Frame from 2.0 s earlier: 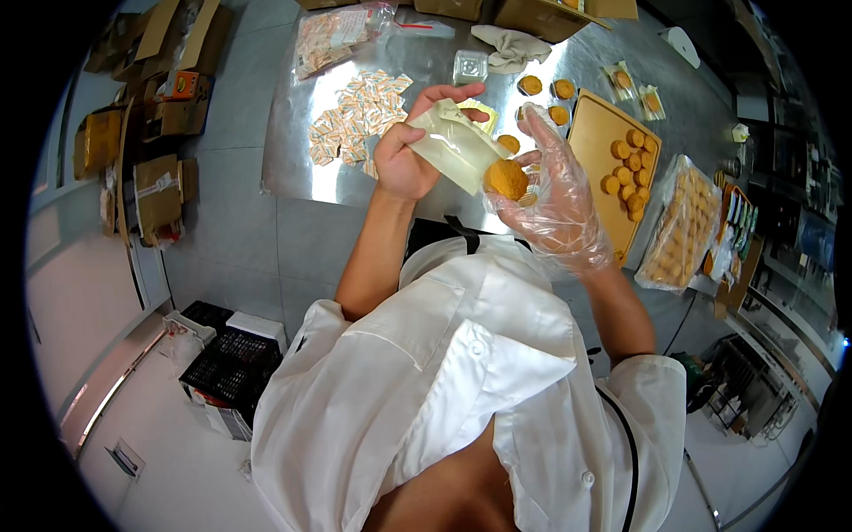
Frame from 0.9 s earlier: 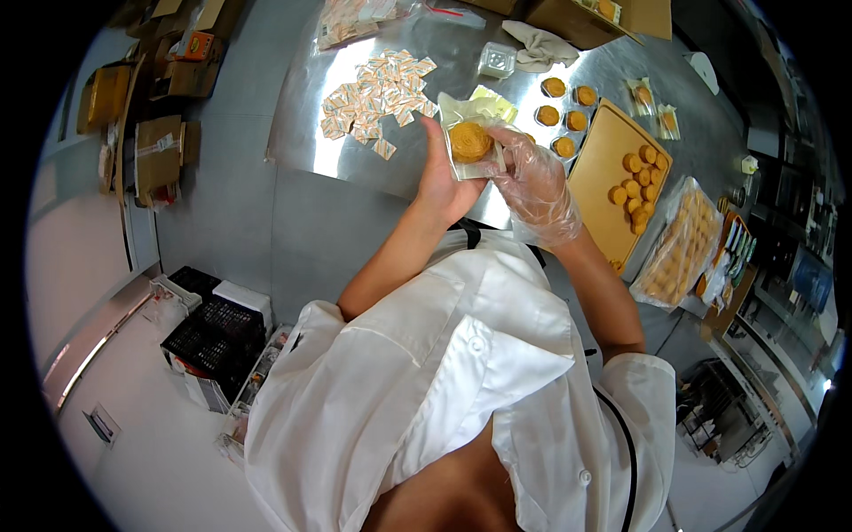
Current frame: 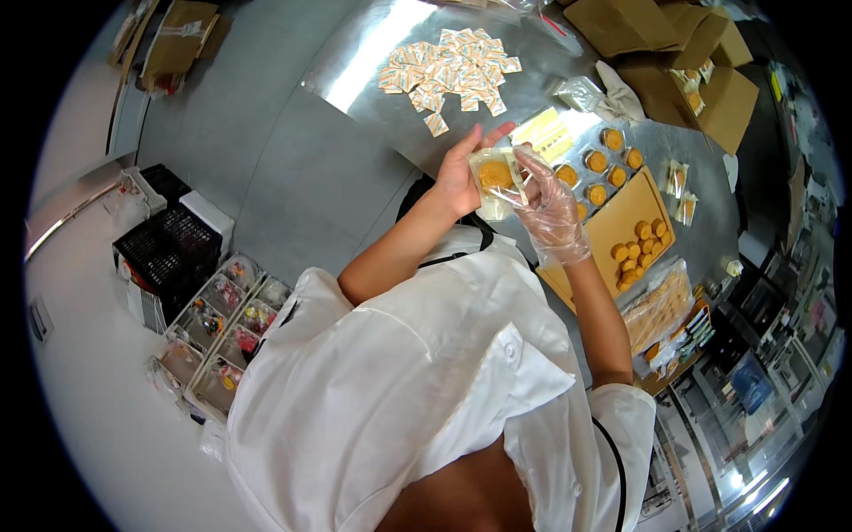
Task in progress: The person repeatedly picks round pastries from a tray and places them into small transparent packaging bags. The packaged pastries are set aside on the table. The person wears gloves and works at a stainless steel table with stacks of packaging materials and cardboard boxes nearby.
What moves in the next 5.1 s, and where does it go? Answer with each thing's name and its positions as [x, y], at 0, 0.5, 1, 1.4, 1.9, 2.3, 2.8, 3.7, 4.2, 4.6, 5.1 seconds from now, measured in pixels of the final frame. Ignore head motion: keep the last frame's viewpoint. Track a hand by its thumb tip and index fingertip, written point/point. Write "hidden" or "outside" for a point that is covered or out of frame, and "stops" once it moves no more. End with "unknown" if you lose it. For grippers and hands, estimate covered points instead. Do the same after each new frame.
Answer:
round golden pastry in clear cup: [495, 174] [381, 157] [382, 147] [483, 139] [606, 193] [665, 224] [688, 228] [701, 235] stops
translucent pale yellow packaging bag: [497, 180] [390, 159] [390, 149] [490, 146] [610, 200] [667, 226] [688, 229] [700, 237] stops
translucent pale yellow packaging bag: hidden hidden hidden hidden hidden hidden hidden [547, 139] [575, 165] [575, 157] [582, 149]
left hand: [475, 124]/[514, 129] [358, 141]/[386, 142] [355, 135]/[390, 131] [434, 103]/[480, 117] [539, 138]/[560, 163] [595, 170]/[594, 174] [495, 162]/[497, 165] [541, 118]/[536, 110] [572, 157]/[563, 156] [581, 153]/[575, 145] [589, 155]/[577, 146]
right hand: [512, 199]/[521, 155] [439, 138]/[455, 116] [459, 146]/[462, 135] [505, 193]/[497, 180] [584, 211]/[570, 202] [647, 236]/[643, 232] [679, 239]/[677, 235] [612, 224]/[611, 219] [594, 171]/[591, 175] [615, 174]/[607, 171] [586, 190]/[593, 180]

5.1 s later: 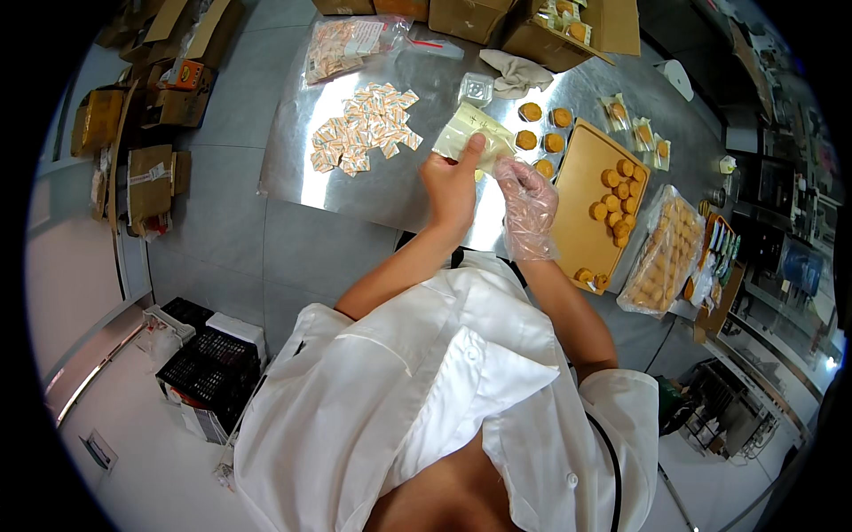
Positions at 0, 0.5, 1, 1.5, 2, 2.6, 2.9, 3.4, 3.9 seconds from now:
round golden pastry in clear cup: [515, 221] [515, 221] [511, 220] [506, 219] [502, 218] [517, 212] [524, 194] [518, 190] [513, 180]
translucent pale yellow packaging bag: [475, 138] [489, 143] [460, 156] [443, 180] [445, 189] [483, 163] [491, 159] [481, 152] [481, 152]
left hand: [479, 140]/[472, 138] [469, 148]/[464, 131] [438, 137]/[450, 128] [409, 146]/[421, 149] [423, 155]/[443, 149] [459, 133]/[485, 118] [478, 128]/[506, 116] [450, 123]/[464, 114] [455, 121]/[469, 105]
right hand: [497, 171]/[505, 159] [515, 167]/[512, 170] [485, 184]/[473, 158] [509, 218]/[511, 197] [497, 225]/[508, 206] [513, 234]/[529, 183] [517, 214]/[541, 165] [514, 205]/[539, 161] [501, 207]/[541, 148]

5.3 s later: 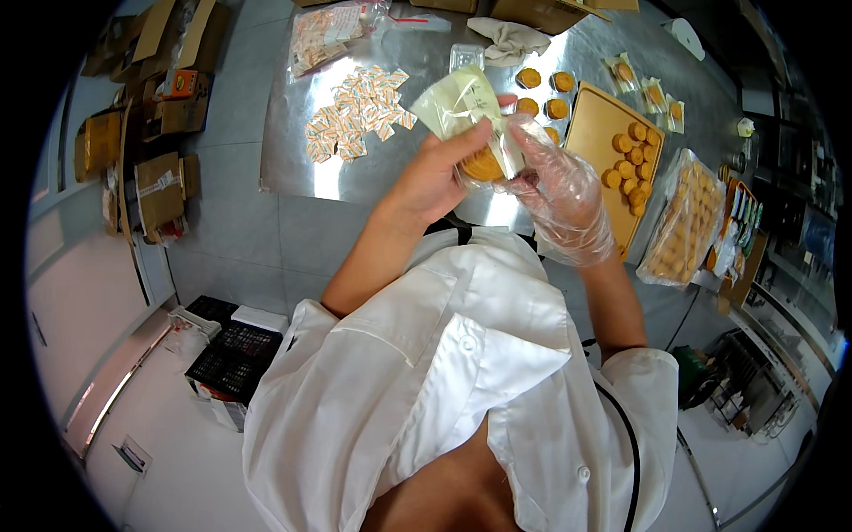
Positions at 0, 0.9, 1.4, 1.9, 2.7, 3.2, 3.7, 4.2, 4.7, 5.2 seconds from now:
round golden pastry in clear cup: [482, 160] [480, 154] [471, 139] [452, 142] [343, 210] [326, 217] [384, 165] [498, 154] [598, 61] [589, 54]
translucent pale yellow packaging bag: [466, 117] [478, 131] [470, 131] [451, 134] [351, 210] [334, 215] [393, 166] [502, 160] [597, 64] [589, 56]
small white and orange sachet: [385, 132] [385, 132] [385, 132] [385, 132] [385, 132] [368, 149] hidden hidden hidden hidden
left hand: [480, 113]/[507, 105] [505, 154]/[516, 140] [434, 106]/[483, 97] [423, 110]/[474, 104] [314, 212]/[340, 193] [299, 223]/[324, 200] [347, 154]/[391, 141] [468, 139]/[496, 137] [480, 162]/[479, 161] [457, 110]/[443, 94]
right hand: [501, 185]/[512, 127] [532, 185]/[536, 166] [504, 153]/[512, 139] [478, 164]/[493, 143] [382, 164]/[388, 148] [366, 153]/[377, 149] [423, 195]/[399, 183] [527, 178]/[518, 179] [608, 72]/[603, 76] [621, 118]/[616, 120]

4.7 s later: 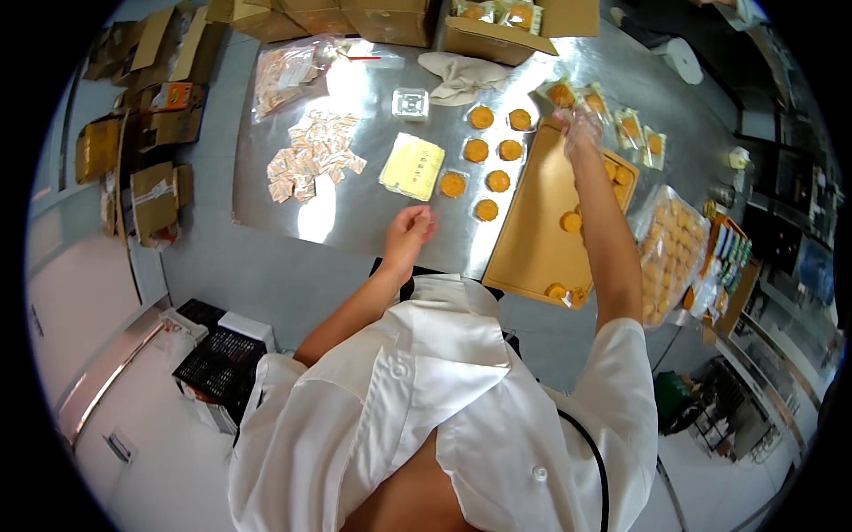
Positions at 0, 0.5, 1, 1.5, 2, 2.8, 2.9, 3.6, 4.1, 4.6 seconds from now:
translucent pale yellow packaging bag: hidden [422, 164] [413, 157] [401, 198] [402, 186] [393, 182] [393, 181] [388, 192] [389, 196] [392, 199]
left hand: [423, 210]/[427, 206] [410, 151]/[395, 136] [403, 148]/[395, 153] [392, 190]/[395, 176] [388, 174]/[390, 168] [392, 196]/[389, 193] [395, 196]/[389, 187] [393, 195]/[392, 179] [396, 200]/[388, 174] [346, 179]/[388, 148]
right hand: [575, 105]/[570, 108] [583, 158]/[579, 159] [515, 199]/[520, 194] [425, 198]/[430, 194] [456, 214]/[453, 215] [420, 204]/[432, 199] [420, 203]/[431, 198] [419, 213]/[435, 196] [417, 223]/[429, 213] [388, 261]/[388, 228]

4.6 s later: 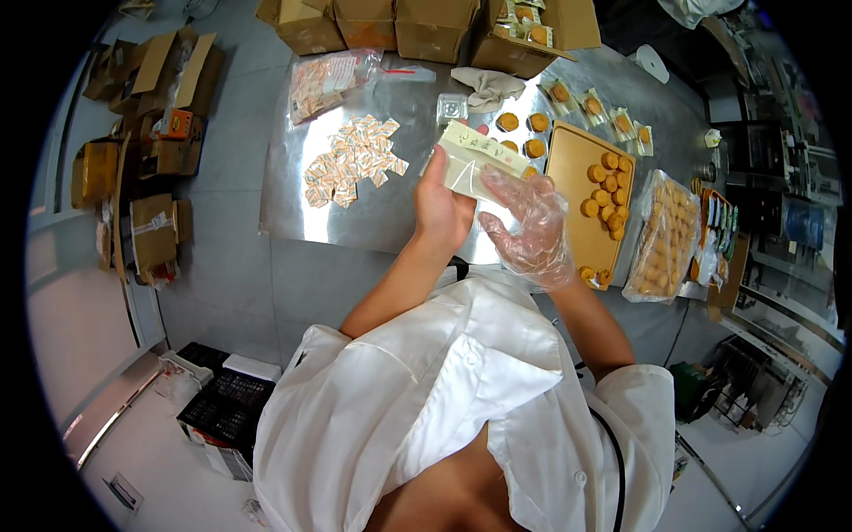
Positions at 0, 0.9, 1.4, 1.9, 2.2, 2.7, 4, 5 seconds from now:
round golden pastry in clear cup: [490, 179] [490, 179] [491, 181] [493, 206] [501, 188] [459, 190] [416, 207] [341, 237]
translucent pale yellow packaging bag: [479, 164] [447, 181] [426, 187] [448, 169] [465, 163] [454, 182] [418, 204] [344, 237]
left hand: [437, 146]/[468, 125] [424, 159]/[437, 154] [382, 175]/[405, 168] [407, 146]/[431, 133] [427, 137]/[448, 117] [430, 151]/[439, 135] [408, 184]/[425, 168] [316, 235]/[341, 215]
right hand: [487, 211]/[491, 178] [460, 227]/[461, 171] [494, 198]/[494, 176] [494, 229]/[500, 187] [497, 212]/[520, 161] [476, 216]/[480, 165] [432, 219]/[422, 182] [411, 164]/[423, 153]

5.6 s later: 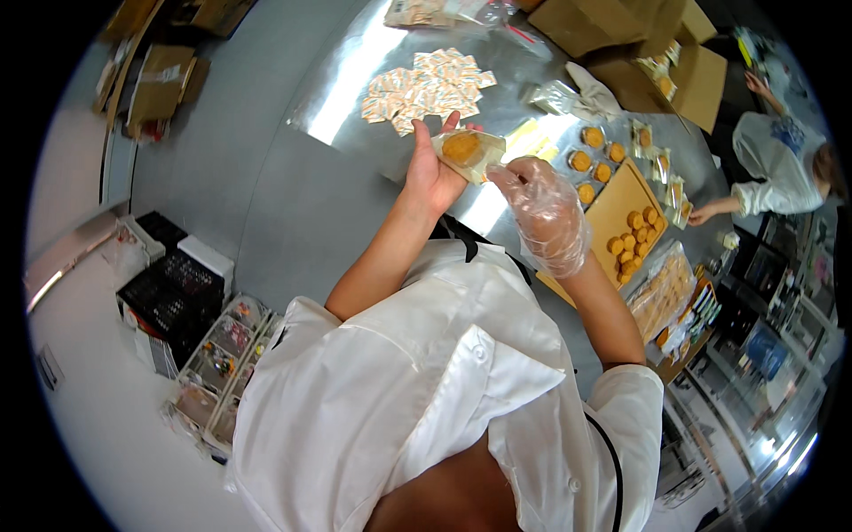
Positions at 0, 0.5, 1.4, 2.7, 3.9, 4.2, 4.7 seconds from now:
round golden pastry in clear cup: [461, 146] [553, 177] [638, 220] [687, 221] stops
translucent pale yellow packaging bag: [470, 153] [554, 181] [633, 222] [685, 223] stops
left hand: [413, 124]/[457, 116] [492, 133]/[536, 143] [571, 167]/[589, 177] [519, 139]/[515, 128] [564, 154]/[557, 149] [577, 154]/[567, 152] [567, 155]/[556, 155]
right hand: [512, 189]/[499, 174] [565, 220]/[563, 206] [608, 227]/[595, 224] [648, 243]/[645, 243] [596, 187]/[591, 183] [587, 196]/[588, 190] [585, 196]/[580, 190]

